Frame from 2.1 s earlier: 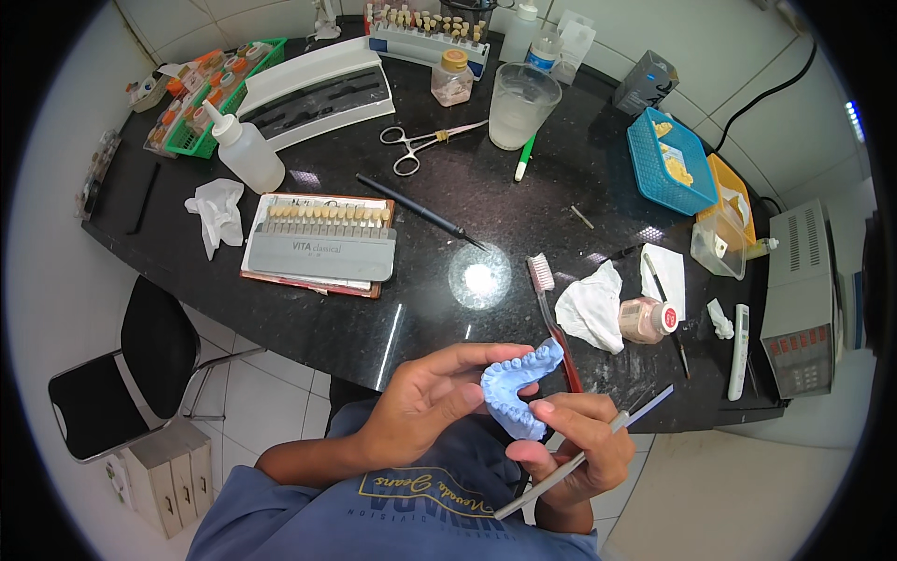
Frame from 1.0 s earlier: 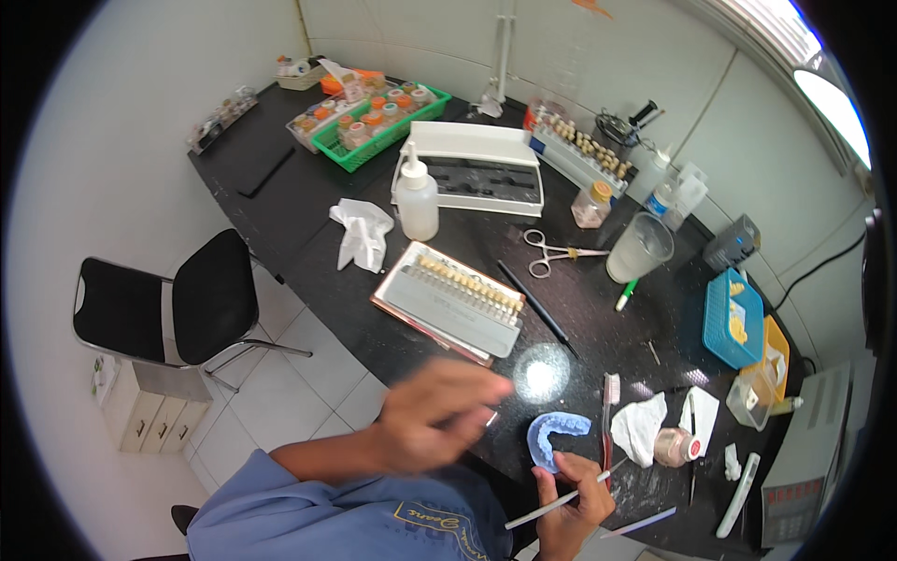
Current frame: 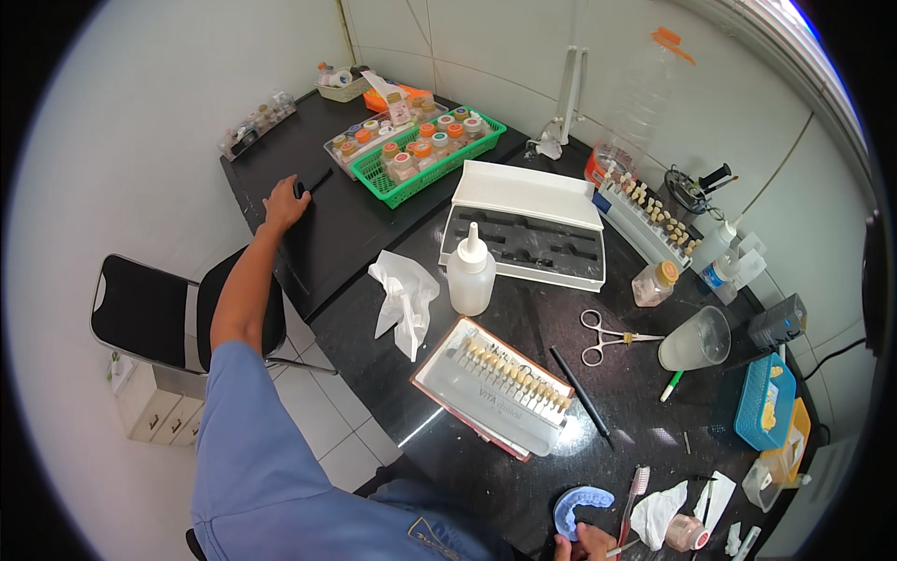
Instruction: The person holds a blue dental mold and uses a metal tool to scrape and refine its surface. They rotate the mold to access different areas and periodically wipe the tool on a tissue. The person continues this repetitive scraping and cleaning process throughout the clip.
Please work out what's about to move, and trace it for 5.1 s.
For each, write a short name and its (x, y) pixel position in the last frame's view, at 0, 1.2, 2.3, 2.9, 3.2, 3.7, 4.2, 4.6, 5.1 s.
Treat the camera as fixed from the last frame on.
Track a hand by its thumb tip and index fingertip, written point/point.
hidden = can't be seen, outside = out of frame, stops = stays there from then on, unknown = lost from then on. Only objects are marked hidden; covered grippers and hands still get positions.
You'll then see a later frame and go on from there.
blue dental mold: (570, 505) (572, 502) (570, 502) (559, 496) (562, 497) (568, 510) (565, 526) (561, 530) (544, 543)
metal scraping tool: (617, 550) hidden hidden outside (563, 560) outside outside outside outside
left hand: (306, 194)/(293, 175) (307, 197)/(277, 169) (289, 212)/(260, 179) (285, 197)/(267, 178) (247, 170)/(230, 164) (562, 537)/(591, 449) (541, 547)/(580, 478) (534, 548)/(575, 498) (541, 546)/(570, 501)
right hand: (563, 535)/(582, 525) (566, 536)/(585, 524) (567, 534)/(584, 522) (545, 536)/(567, 527) (540, 541)/(565, 528) (566, 547)/(588, 540) outside outside outside

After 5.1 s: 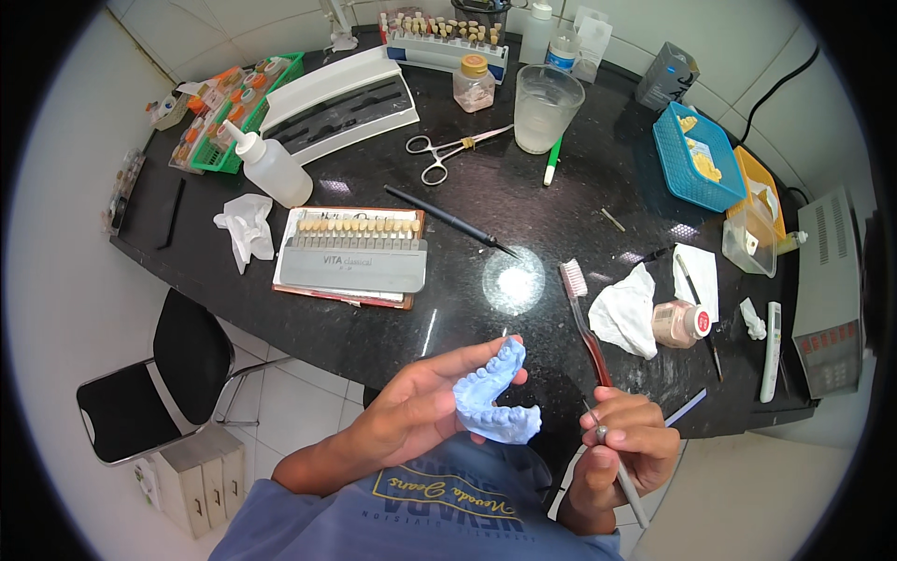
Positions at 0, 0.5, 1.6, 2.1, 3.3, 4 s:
blue dental mold: (484, 398) (496, 388) (498, 394) (496, 379) stops
metal scraping tool: (615, 460) (568, 466) (578, 486) (569, 465) (557, 473) (568, 469)
left hand: (456, 398)/(504, 339) (509, 437)/(495, 321) (519, 433)/(498, 354) (514, 413)/(491, 336) (512, 428)/(480, 327) (503, 441)/(491, 327)
right hand: (583, 453)/(614, 435) (520, 442)/(544, 422) (520, 449)/(547, 438) (518, 423)/(539, 418) (507, 432)/(524, 422) (503, 459)/(528, 430)

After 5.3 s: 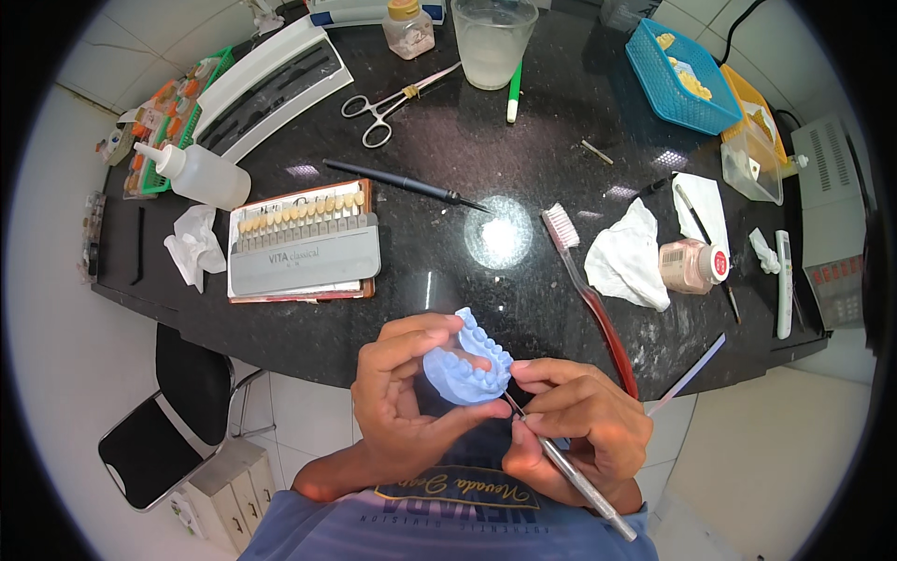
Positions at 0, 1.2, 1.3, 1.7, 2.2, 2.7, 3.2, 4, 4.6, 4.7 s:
left hand: (502, 414)/(440, 333) (502, 417)/(437, 324) (501, 419)/(437, 321) (496, 423)/(442, 307) (489, 424)/(458, 304) (492, 425)/(458, 307) (493, 426)/(470, 302) (488, 411)/(422, 314) stops
right hand: (496, 428)/(532, 416) (497, 431)/(529, 420) (495, 433)/(528, 420) (497, 442)/(529, 424) (504, 446)/(530, 430) (504, 441)/(534, 430) (513, 441)/(546, 432) (500, 411)/(526, 410) stops

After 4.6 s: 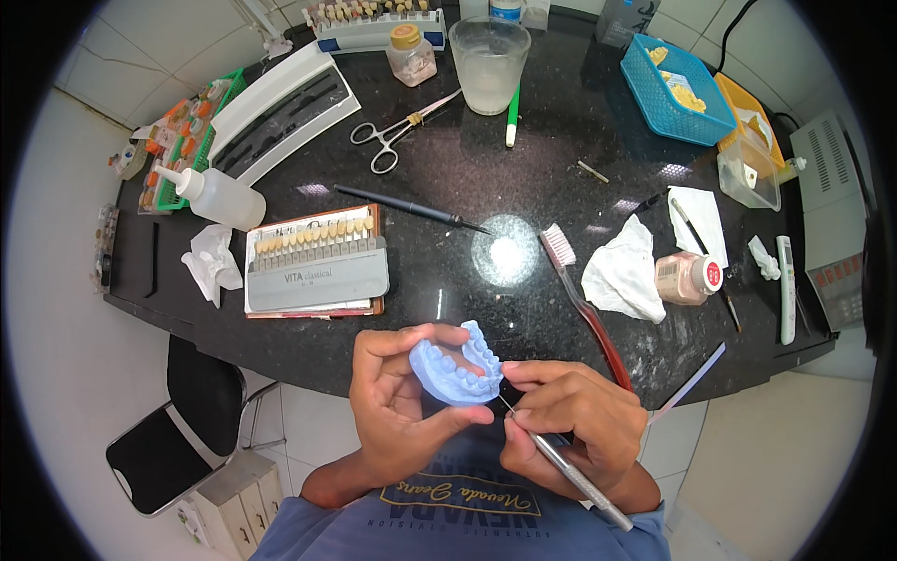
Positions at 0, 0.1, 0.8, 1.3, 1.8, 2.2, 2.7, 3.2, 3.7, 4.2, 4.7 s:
blue dental mold: (458, 373) (457, 372) (462, 374) (463, 374) (464, 376) (466, 375) (466, 376) (469, 375) (471, 368) stops
left hand: (490, 419)/(422, 331) (489, 419)/(422, 328) (490, 421)/(430, 324) (488, 425)/(435, 319) (488, 425)/(436, 319) (488, 425)/(440, 318) (484, 426)/(444, 316) (488, 422)/(448, 317) (500, 416)/(437, 330) (494, 413)/(444, 337) (497, 410)/(456, 336)
right hand: (503, 420)/(521, 415) (504, 421)/(521, 415) (507, 424)/(525, 416) (505, 433)/(527, 424) (505, 434)/(527, 425) (506, 431)/(531, 426) (506, 440)/(532, 432) (516, 435)/(546, 430) (510, 429)/(536, 412) (495, 435)/(521, 422) (497, 424)/(518, 412)

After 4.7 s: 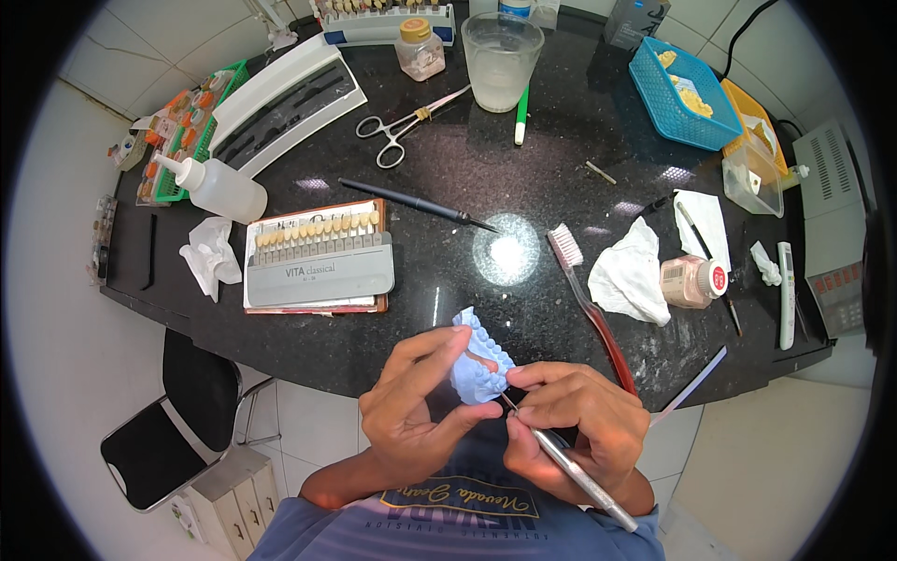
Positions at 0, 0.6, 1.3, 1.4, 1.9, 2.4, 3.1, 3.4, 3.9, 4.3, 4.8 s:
metal scraping tool: (566, 463) (546, 469) (548, 469) (549, 469) (547, 469) (545, 467) (559, 468) (574, 470) (593, 463) (550, 474) (557, 466)
left hand: (501, 410)/(461, 336) (494, 406)/(454, 341) (496, 413)/(458, 334) (495, 414)/(458, 334) (498, 417)/(463, 331) (498, 414)/(465, 325) (491, 418)/(466, 326) (486, 423)/(475, 332) (491, 419)/(473, 333) (496, 410)/(453, 357) (497, 408)/(457, 364)
right hand: (502, 425)/(524, 414) (496, 428)/(512, 420) (497, 437)/(522, 428) (498, 439)/(523, 430) (500, 434)/(521, 428) (500, 440)/(523, 432) (501, 442)/(519, 425) (512, 441)/(531, 430) (525, 437)/(545, 431) (488, 431)/(510, 427) (494, 425)/(512, 418)

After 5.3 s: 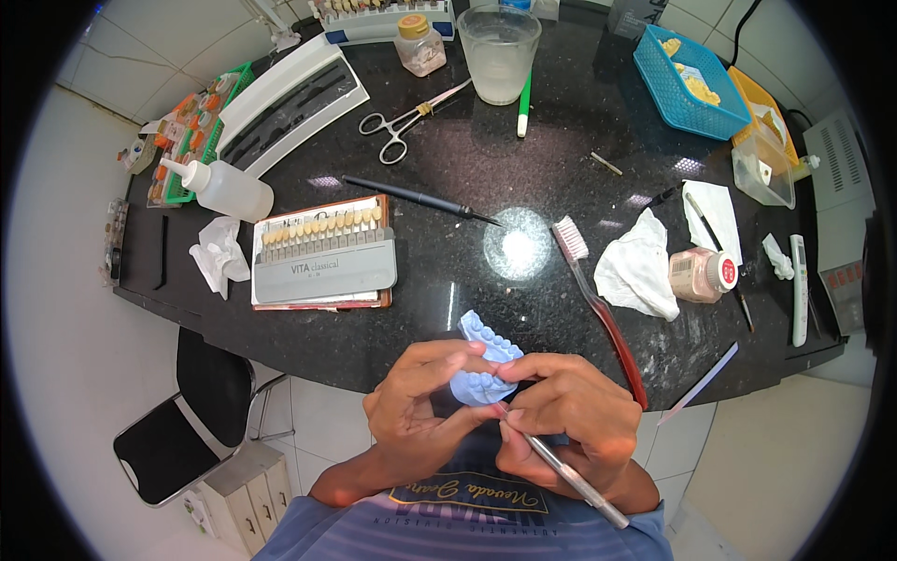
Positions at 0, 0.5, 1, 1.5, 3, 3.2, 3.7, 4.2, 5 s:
left hand: (503, 412)/(460, 354) (507, 423)/(468, 355) (508, 425)/(469, 353) (503, 425)/(467, 352) (497, 425)/(478, 339) (499, 421)/(482, 339) (498, 430)/(474, 347) (493, 420)/(474, 348) (494, 418)/(483, 335)
right hand: (500, 426)/(516, 418) (504, 436)/(529, 413) (497, 444)/(524, 431) (497, 438)/(518, 430) (513, 435)/(540, 441) (519, 441)/(544, 438) (494, 423)/(517, 421) (484, 443)/(513, 433) (502, 430)/(527, 426)

